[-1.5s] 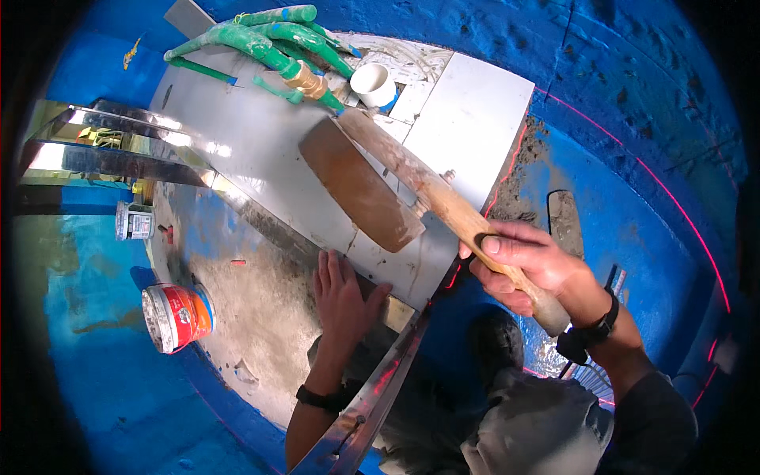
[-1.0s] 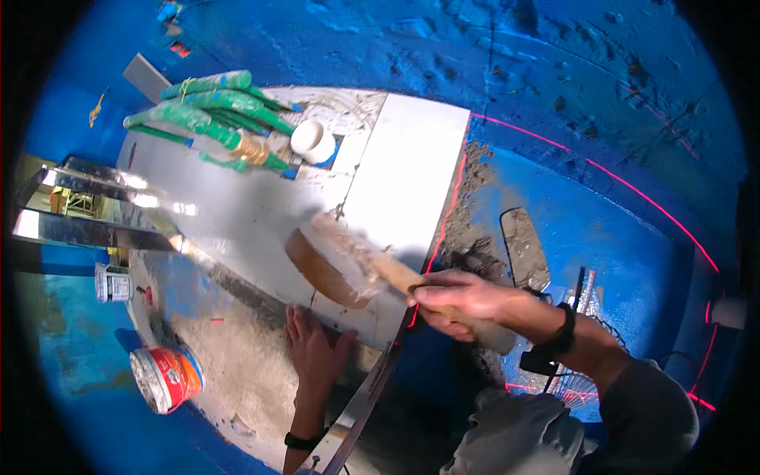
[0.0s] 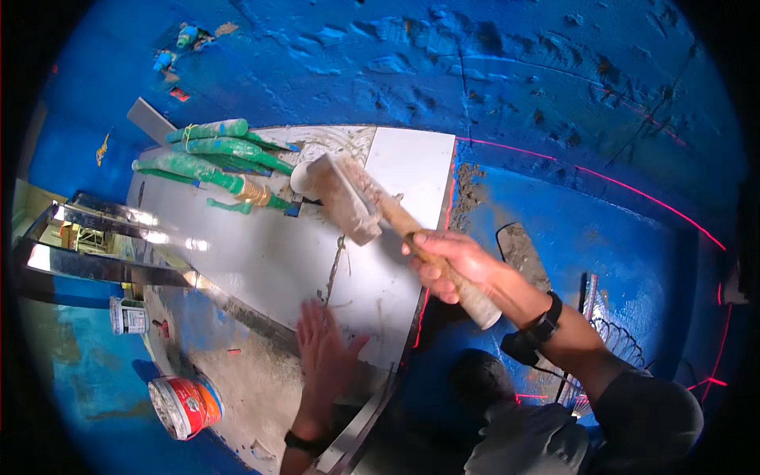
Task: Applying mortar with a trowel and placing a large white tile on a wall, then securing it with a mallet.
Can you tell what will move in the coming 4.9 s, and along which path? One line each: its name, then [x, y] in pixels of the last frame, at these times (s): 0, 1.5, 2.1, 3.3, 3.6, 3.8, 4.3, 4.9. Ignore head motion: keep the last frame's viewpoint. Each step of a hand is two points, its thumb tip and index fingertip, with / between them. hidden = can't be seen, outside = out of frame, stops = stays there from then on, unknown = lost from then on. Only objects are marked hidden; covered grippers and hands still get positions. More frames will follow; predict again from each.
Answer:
wooden mallet with round head: [374, 210] [374, 240] [393, 237] [407, 263] [357, 268] [381, 268] [571, 256] [591, 253]
left hand: [367, 338]/[322, 306] [383, 306]/[337, 265] [383, 306]/[338, 264] [321, 342]/[320, 339] [323, 336]/[318, 328] [320, 343]/[314, 335] [376, 363]/[333, 357] [344, 357]/[334, 354]
right hand: [420, 235]/[411, 252] [431, 273]/[422, 288] [439, 280]/[432, 290] [485, 308]/[468, 303] [417, 292]/[407, 304] [446, 305]/[438, 305] [589, 295]/[588, 292] [599, 292]/[605, 287]

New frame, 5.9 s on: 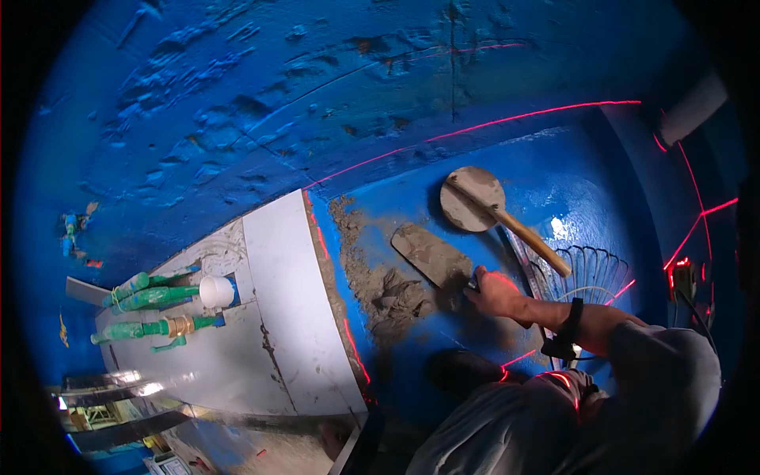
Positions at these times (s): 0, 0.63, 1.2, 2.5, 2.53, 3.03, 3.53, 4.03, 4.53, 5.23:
steel trowel with wooden handle: [442, 264] [407, 244] [357, 240] [361, 311] [365, 313] [404, 290] [395, 375] [395, 380] [365, 375] [359, 356]
left hand: [321, 406]/[322, 401] [311, 413]/[322, 410] [310, 419]/[323, 413] [308, 417]/[323, 410] [309, 418]/[324, 410] [313, 417]/[330, 412] stops
right hand: [465, 294]/[481, 281] [426, 275]/[441, 280] [359, 290]/[365, 284] [397, 363]/[403, 355] [405, 360]/[412, 351] [489, 298]/[487, 284] [467, 328]/[475, 310] [458, 341]/[475, 332] [428, 321]/[439, 309] [416, 311]/[431, 295]

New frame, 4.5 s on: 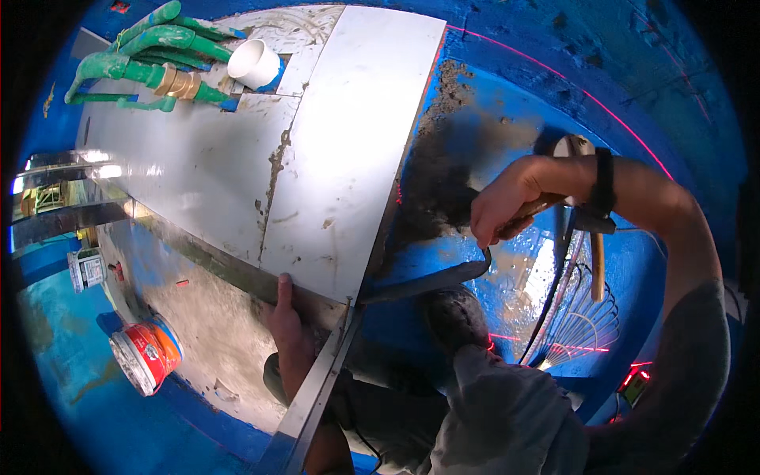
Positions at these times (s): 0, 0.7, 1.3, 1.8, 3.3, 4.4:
steel trowel with wooden handle: [445, 278] [457, 260] [487, 227] [502, 259] [510, 251] [417, 222]
left hand: [283, 279]/[281, 273] [277, 279]/[278, 273] [269, 269]/[289, 278] [268, 273]/[290, 281] [274, 274]/[288, 269] [286, 276]/[280, 270]
right hand: [481, 246]/[500, 243] [485, 228]/[510, 224] [517, 220]/[532, 232] [546, 278]/[551, 302] [549, 272]/[551, 256] [482, 213]/[480, 189]

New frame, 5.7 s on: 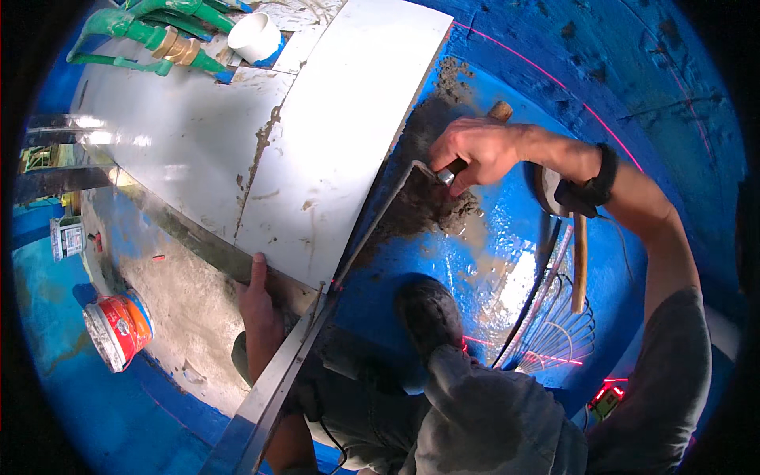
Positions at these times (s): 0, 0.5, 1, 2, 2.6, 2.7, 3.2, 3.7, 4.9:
steel trowel with wooden handle: [392, 199] [391, 212] [434, 213] [521, 118] [463, 104] [457, 96] [419, 176] [452, 97] [426, 206]
right hand: [459, 196]/[458, 170] [456, 210]/[455, 186] [499, 226]/[503, 206] [545, 185]/[560, 185] [491, 135]/[487, 156] [483, 123]/[479, 145] [448, 215]/[446, 228] [474, 133]/[475, 152] [452, 235]/[455, 255]

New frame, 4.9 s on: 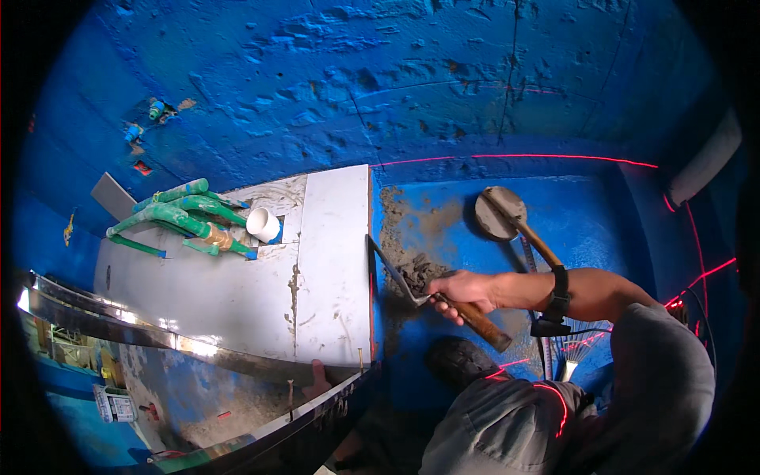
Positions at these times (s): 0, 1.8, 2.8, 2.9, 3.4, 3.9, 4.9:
steel trowel with wooden handle: [401, 283] [481, 271] [466, 263] [463, 266] [442, 281] [449, 270] [446, 270]
left hand: [313, 364]/[311, 365] [322, 358]/[315, 363] [321, 349]/[311, 357] [321, 348]/[311, 357] [324, 350]/[315, 348] [316, 379]/[317, 380] [320, 374]/[311, 376]
right hand: [427, 291]/[436, 301] [509, 276]/[520, 263] [505, 269]/[513, 255] [497, 270]/[503, 255] [477, 282]/[484, 270] [491, 273]/[495, 261] [491, 264]/[489, 253]

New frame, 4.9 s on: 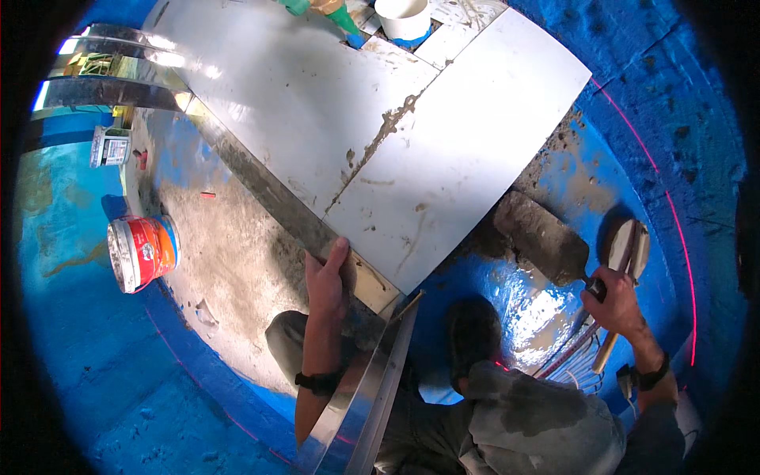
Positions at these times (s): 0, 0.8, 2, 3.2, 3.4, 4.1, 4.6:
steel trowel with wooden handle: [552, 247] [546, 253] [535, 284] [530, 263] [518, 271] [533, 255] [519, 236]
left hand: [343, 242]/[330, 228] [337, 247]/[325, 232] [330, 238]/[327, 226] [327, 227]/[347, 224] [324, 227]/[341, 225] stops
right hand: [587, 294]/[596, 283] [578, 297]/[589, 287] [565, 330]/[577, 320] [563, 304]/[572, 293] [549, 308]/[555, 297] [555, 305]/[570, 293] [562, 271]/[575, 255]

